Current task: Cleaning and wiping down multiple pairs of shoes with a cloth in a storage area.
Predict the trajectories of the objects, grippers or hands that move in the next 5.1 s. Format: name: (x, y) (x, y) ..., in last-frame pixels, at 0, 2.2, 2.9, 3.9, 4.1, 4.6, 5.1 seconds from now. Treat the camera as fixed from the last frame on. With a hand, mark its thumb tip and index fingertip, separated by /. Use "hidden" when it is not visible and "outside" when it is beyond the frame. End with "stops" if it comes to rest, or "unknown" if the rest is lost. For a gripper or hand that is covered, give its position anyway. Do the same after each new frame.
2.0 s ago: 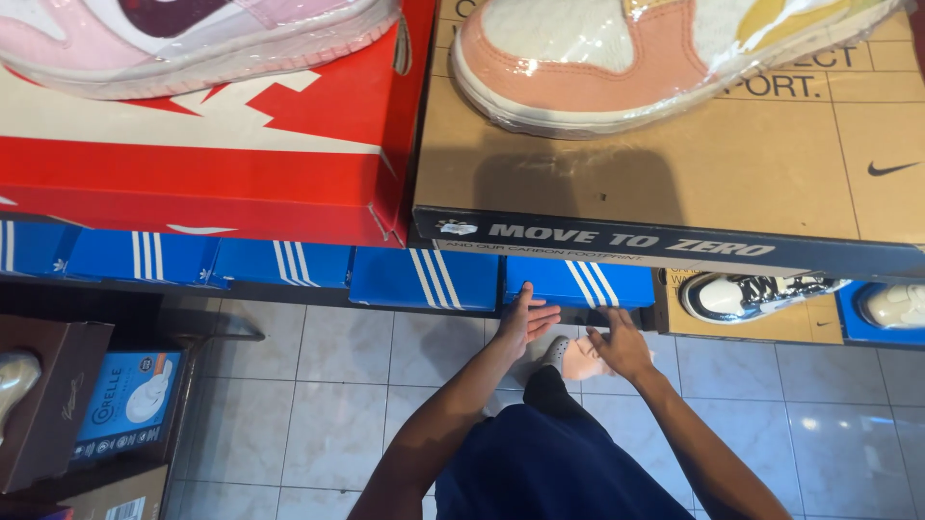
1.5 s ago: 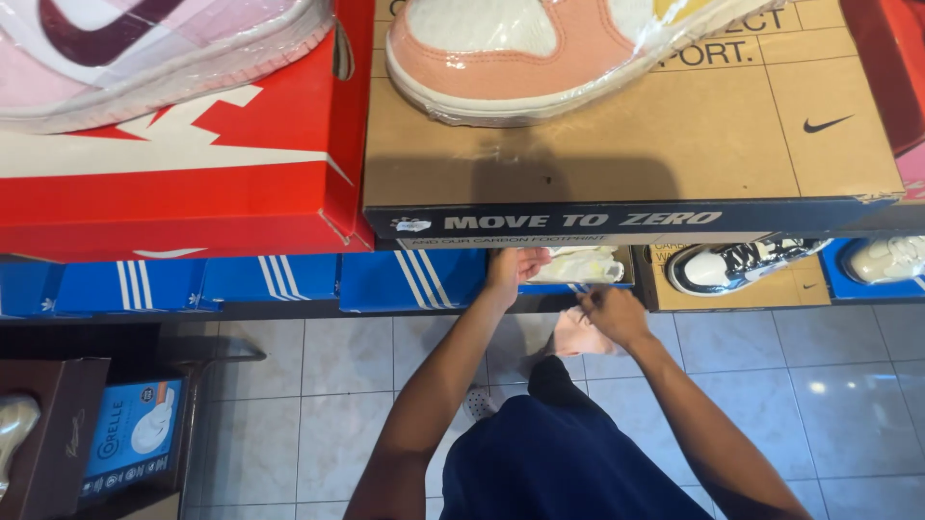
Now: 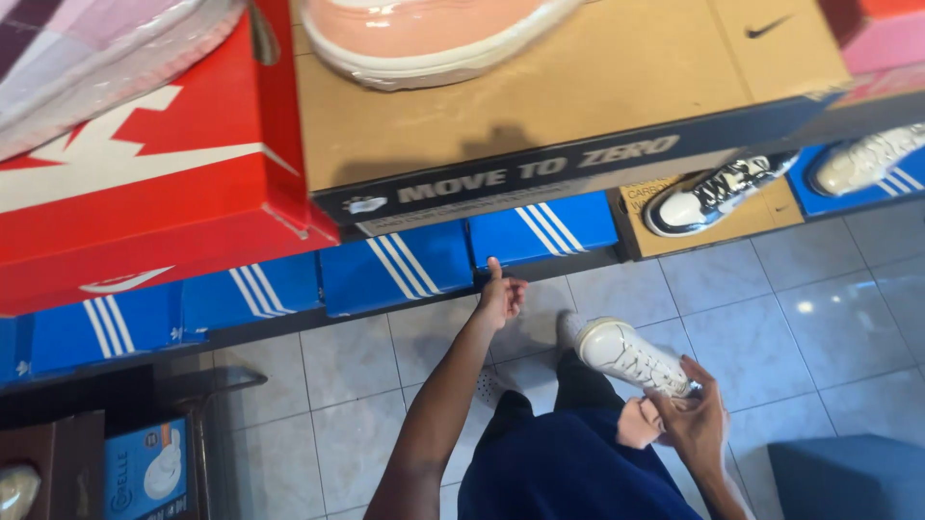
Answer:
pink cloth: (639, 423) (711, 476) (734, 512) (723, 439) (722, 413) (723, 443) (723, 413)
white plastic-wrapped sneaker: (636, 360) (658, 394) (655, 418) (668, 469) (670, 465) (650, 456) (666, 406)
left hand: (489, 258)/(527, 282) (641, 371)/(655, 360) (639, 383)/(672, 393) (675, 407)/(681, 427) (667, 410)/(680, 425) (644, 391)/(656, 409) (638, 381)/(656, 386)
right hand: (649, 395)/(686, 362) (730, 462)/(710, 383) (737, 466)/(725, 512) (698, 411)/(706, 398) (702, 382)/(712, 386) (708, 430)/(687, 415) (717, 369)/(709, 356)

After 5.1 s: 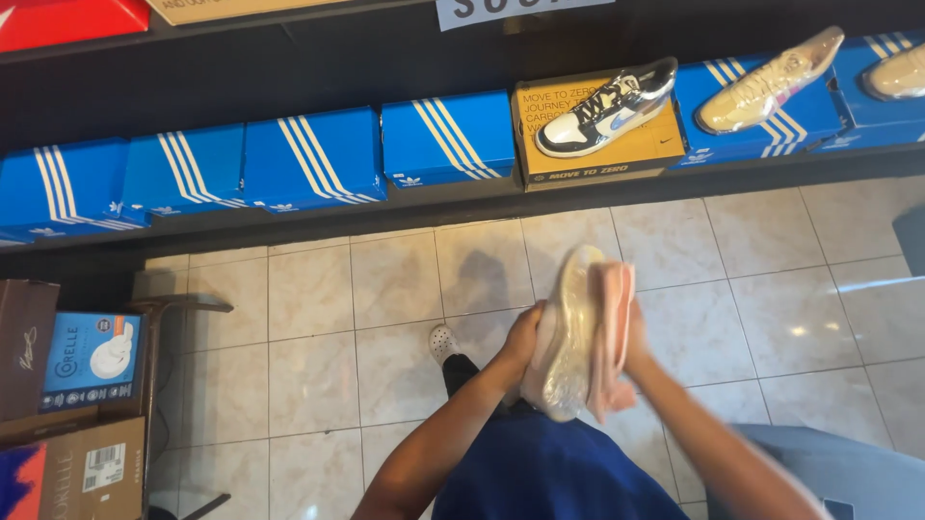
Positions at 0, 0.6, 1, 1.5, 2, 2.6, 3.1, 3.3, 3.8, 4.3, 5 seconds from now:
pink cloth: (614, 335) (566, 376) (575, 373) (580, 372) (579, 379) (555, 391) (614, 357) (604, 326) (581, 379) (567, 353) (537, 393)
white plastic-wrapped sneaker: (571, 332) (553, 305) (550, 299) (543, 300) (578, 334) (574, 340) (569, 382) (567, 344) (579, 301) (529, 300) (572, 323)
left hand: (545, 304)/(564, 313) (531, 295)/(562, 305) (538, 305)/(529, 279) (535, 300)/(531, 282) (550, 330)/(591, 339) (535, 330)/(578, 347) (558, 336)/(612, 351) (545, 326)/(577, 333) (543, 313)/(554, 281) (516, 293)/(561, 293) (537, 326)/(536, 320)
right hand: (610, 291)/(612, 285) (547, 337)/(575, 295) (562, 335)/(581, 296) (575, 333)/(577, 319) (577, 357)/(574, 366) (563, 371)/(547, 352) (577, 310)/(586, 326) (607, 284)/(590, 271) (568, 342)/(590, 306) (564, 346)/(584, 303) (534, 381)/(516, 339)

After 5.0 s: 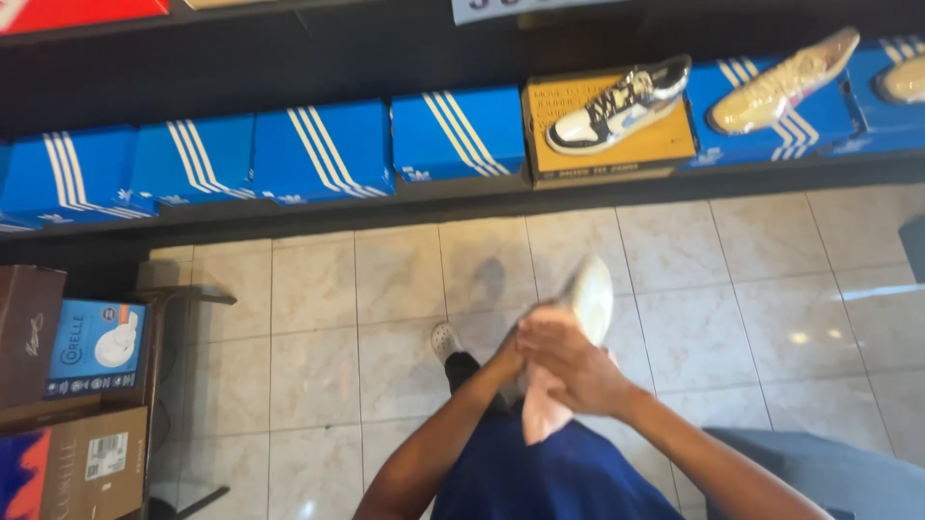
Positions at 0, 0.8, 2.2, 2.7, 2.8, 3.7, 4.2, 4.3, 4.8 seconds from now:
pink cloth: (545, 387) (564, 337) (539, 290) (434, 205) (419, 194) (430, 265) (429, 198) (435, 195) (425, 219)
white plastic-wrapped sneaker: (581, 318) (478, 276) (465, 117) stops
beige sneaker with black stripes and gum sole: hidden hidden hidden hidden hidden hidden (384, 158) (388, 158) (391, 180)
large blue Adidas shoebox: (324, 150) (324, 150) (324, 150) (324, 150) (324, 150) (324, 150) (347, 169) (343, 168) (339, 150)
left hand: (544, 320)/(543, 314) (457, 279)/(469, 264) (454, 169)/(426, 155) (421, 314)/(421, 317) (416, 310)/(420, 313) (328, 187)/(352, 204) (337, 118)/(345, 124) (333, 118)/(343, 123) (309, 136)/(344, 165)
right hand: (543, 374)/(525, 333) (524, 265)/(523, 277) (555, 268)/(545, 286) (435, 191)/(454, 161) (421, 197)/(429, 160) (430, 235)/(433, 254) (398, 169)/(399, 136) (402, 169)/(406, 139) (419, 197)/(422, 166)

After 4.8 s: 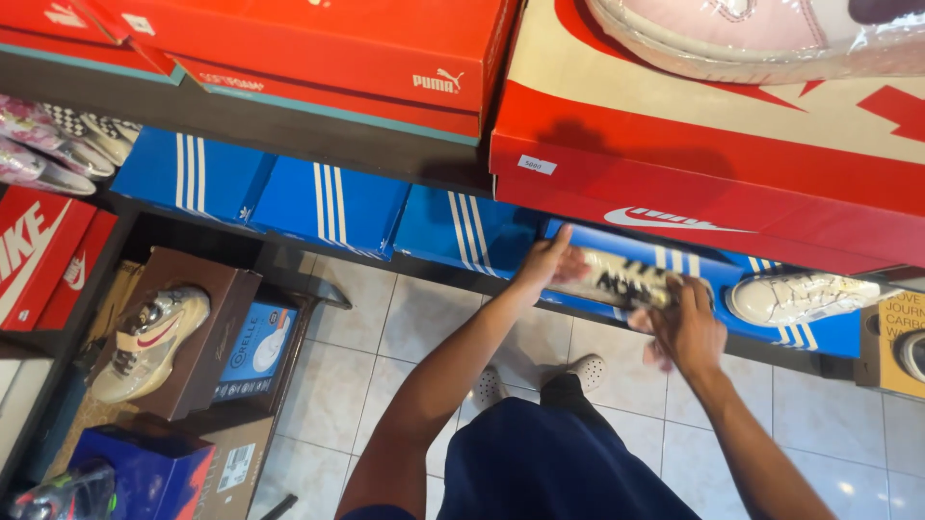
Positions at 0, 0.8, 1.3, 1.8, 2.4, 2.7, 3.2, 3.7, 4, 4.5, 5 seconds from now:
pink cloth: (653, 339) (663, 495) (637, 465) (594, 461) (468, 506) outside outside outside (411, 510) (487, 469) outside
beige sneaker with black stripes and gum sole: (622, 282) (628, 396) (609, 412) (578, 463) (418, 511) outside (406, 470) (442, 515) outside outside (507, 495)
large blue Adidas shoebox: (636, 272) (619, 262) stops
left hand: (567, 222)/(583, 256) (589, 372)/(603, 344) (593, 368)/(623, 375) (552, 409)/(575, 409) (389, 511)/(423, 488) (396, 487)/(411, 480) (388, 492)/(397, 475) (399, 499)/(411, 484) (429, 519)/(427, 484) outside/(421, 496) outside/(477, 478)
right hand: (651, 312)/(667, 282) (645, 439)/(642, 418) (640, 499)/(627, 435) (608, 492)/(575, 463) (446, 508)/(459, 466) outside outside outside outside/(401, 506) (449, 454)/(447, 460) (531, 510)/outside

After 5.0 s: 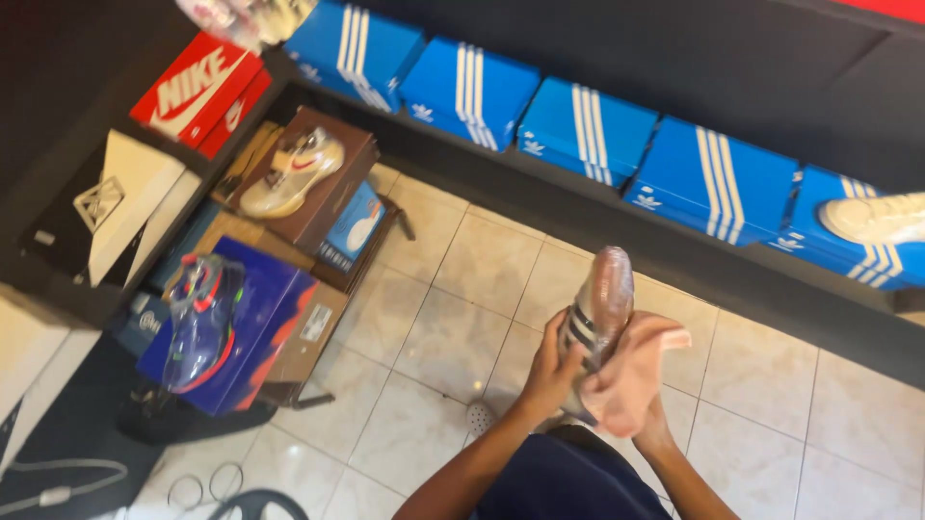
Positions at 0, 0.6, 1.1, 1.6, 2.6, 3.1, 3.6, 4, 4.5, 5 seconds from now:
pink cloth: (633, 373) (667, 389) (774, 409) (748, 403) (585, 387) (501, 421) (589, 383) (642, 371) (727, 335) (766, 356)
beige sneaker with black stripes and gum sole: (600, 321) (639, 343) (701, 389) (766, 414) (555, 410) (464, 444) (514, 437) (600, 440) (688, 404) (739, 378)
left hand: (579, 342)/(571, 309) (606, 321)/(637, 339) (672, 365)/(695, 382) (752, 364)/(776, 381) (578, 376)/(596, 376) (507, 403)/(530, 400) (521, 392)/(540, 396) (589, 440)/(590, 374) (672, 405)/(664, 336) (683, 347)/(723, 322)
right hand: (617, 339)/(570, 350) (655, 407)/(641, 390) (745, 458)/(728, 390) (747, 408)/(719, 361) (585, 381)/(552, 356) (502, 414)/(484, 393) (608, 348)/(585, 367) (674, 389)/(656, 387) (700, 357)/(693, 345) (770, 350)/(731, 339)

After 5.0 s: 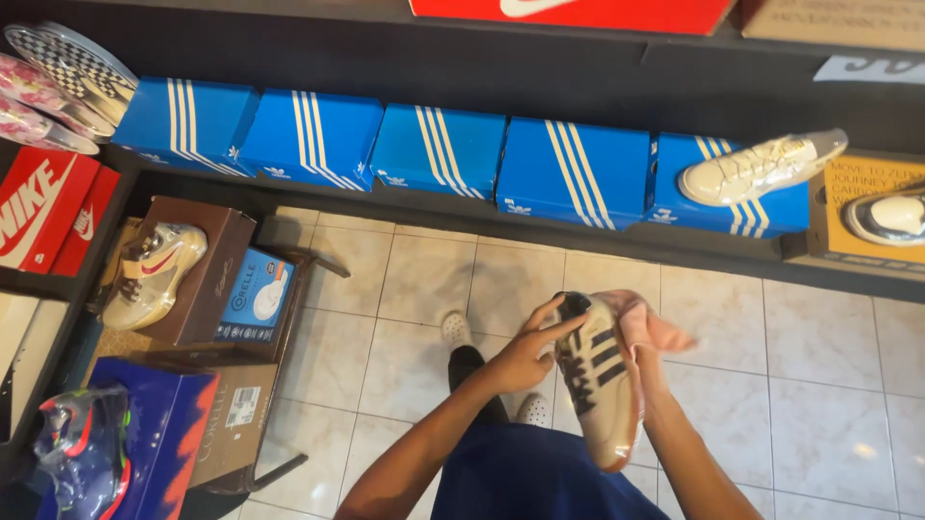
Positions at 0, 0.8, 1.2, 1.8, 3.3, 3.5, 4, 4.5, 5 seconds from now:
pink cloth: (646, 325) (583, 325) (566, 337) (506, 192) (497, 248) (508, 216) (508, 205) (473, 259) (462, 330)
beige sneaker with black stripes and gum sole: (600, 378) (597, 169) stops
white sneaker with black stripes: hidden hidden hidden hidden (495, 190) (491, 165) (485, 160) (477, 214) (437, 250)
lighter blue Adidas shoebox: (438, 152) (438, 152) (438, 152) (438, 152) (473, 170) (473, 180) (467, 171) (482, 176) (444, 155)
left hand: (560, 351)/(586, 315) (614, 188)/(656, 168) (532, 272)/(546, 245) (437, 334)/(438, 325) (450, 151)/(465, 169) (464, 128)/(474, 140) (452, 129)/(466, 148) (443, 159)/(444, 201) (431, 261)/(425, 232)
right hand: (647, 318)/(613, 317) (597, 317)/(597, 306) (545, 337)/(556, 356) (489, 195)/(501, 167) (509, 218)/(514, 225) (497, 189)/(498, 167) (488, 174)/(502, 152) (485, 234)/(494, 207) (471, 273)/(472, 260)

